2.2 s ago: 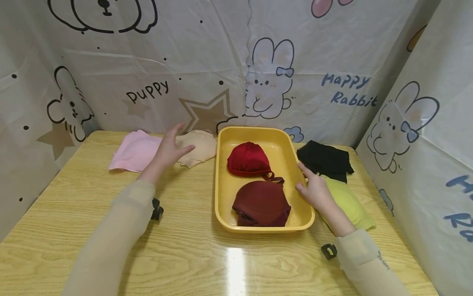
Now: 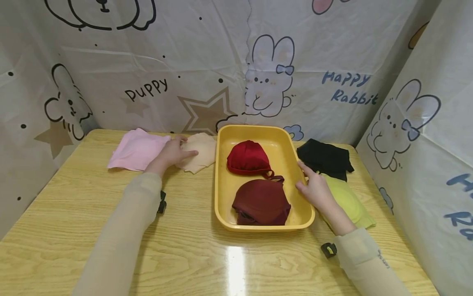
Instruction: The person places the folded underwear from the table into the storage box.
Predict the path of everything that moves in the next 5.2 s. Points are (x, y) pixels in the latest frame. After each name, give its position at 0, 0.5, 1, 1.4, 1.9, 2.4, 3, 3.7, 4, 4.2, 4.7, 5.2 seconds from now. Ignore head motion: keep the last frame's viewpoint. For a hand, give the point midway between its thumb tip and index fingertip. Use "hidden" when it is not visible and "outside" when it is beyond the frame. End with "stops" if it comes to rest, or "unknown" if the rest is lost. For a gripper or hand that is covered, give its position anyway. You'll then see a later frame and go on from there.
folded beige bra: (197, 152) (197, 156) (195, 157) (195, 154) (195, 153) (193, 151) (192, 147) (198, 143) (205, 145) (211, 147) (228, 156) (245, 170)
left hand: (194, 146) (193, 149) (193, 147) (193, 145) (193, 144) (190, 141) (186, 137) (191, 134) (198, 135) (203, 137) (220, 146) (237, 158)

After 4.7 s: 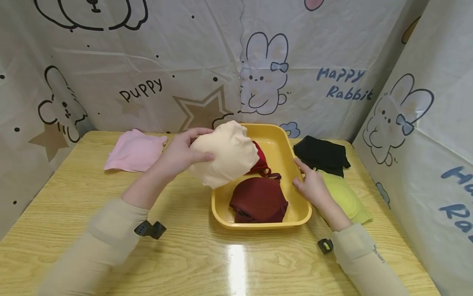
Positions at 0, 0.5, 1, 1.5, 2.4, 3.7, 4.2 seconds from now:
folded beige bra: (223, 155) (240, 169) (250, 182) (254, 193) (254, 197) stops
left hand: (215, 144) (232, 157) (246, 168) (251, 178) (252, 182) (252, 181) (249, 171)

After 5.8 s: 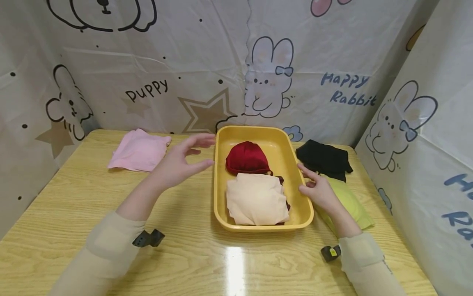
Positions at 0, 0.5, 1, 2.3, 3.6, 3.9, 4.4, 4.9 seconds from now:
left hand: (214, 149) (195, 141) (176, 137) (146, 135) (140, 144) stops

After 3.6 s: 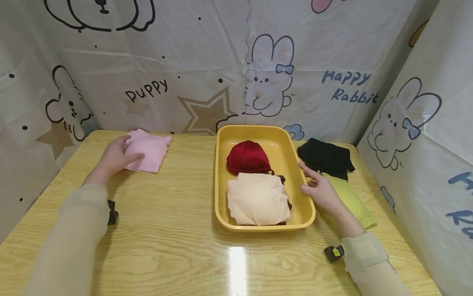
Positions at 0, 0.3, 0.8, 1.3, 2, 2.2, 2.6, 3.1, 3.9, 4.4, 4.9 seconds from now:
folded pink bra: (144, 151) (144, 151) (145, 151) (145, 151) (150, 155) (150, 156) (150, 154) (149, 152) (150, 148) (150, 146) (151, 141)
left hand: (140, 144) (139, 144) (139, 143) (140, 145) (144, 147) (146, 148) (146, 147) (146, 143) (145, 139) (145, 135) (145, 130)

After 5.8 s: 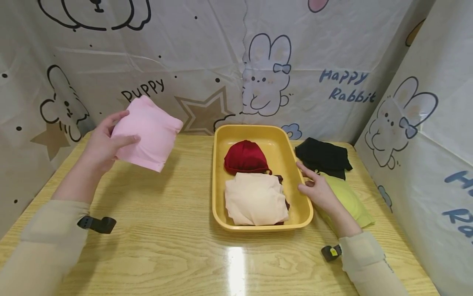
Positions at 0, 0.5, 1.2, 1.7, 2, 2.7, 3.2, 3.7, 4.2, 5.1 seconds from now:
folded pink bra: (146, 133) (151, 131) (167, 126) (184, 124) (195, 123) (215, 129) (229, 138) (237, 141) (241, 145) (245, 149)
left hand: (138, 124) (142, 122) (156, 118) (172, 117) (183, 117) (204, 122) (218, 129) (226, 131) (232, 134) (240, 138)

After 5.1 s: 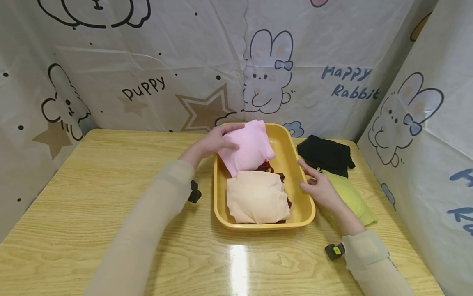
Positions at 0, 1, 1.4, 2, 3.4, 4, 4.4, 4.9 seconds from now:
left hand: (242, 137) (242, 141) (240, 141) (238, 140) (218, 135) (212, 149) (211, 159) (217, 172)

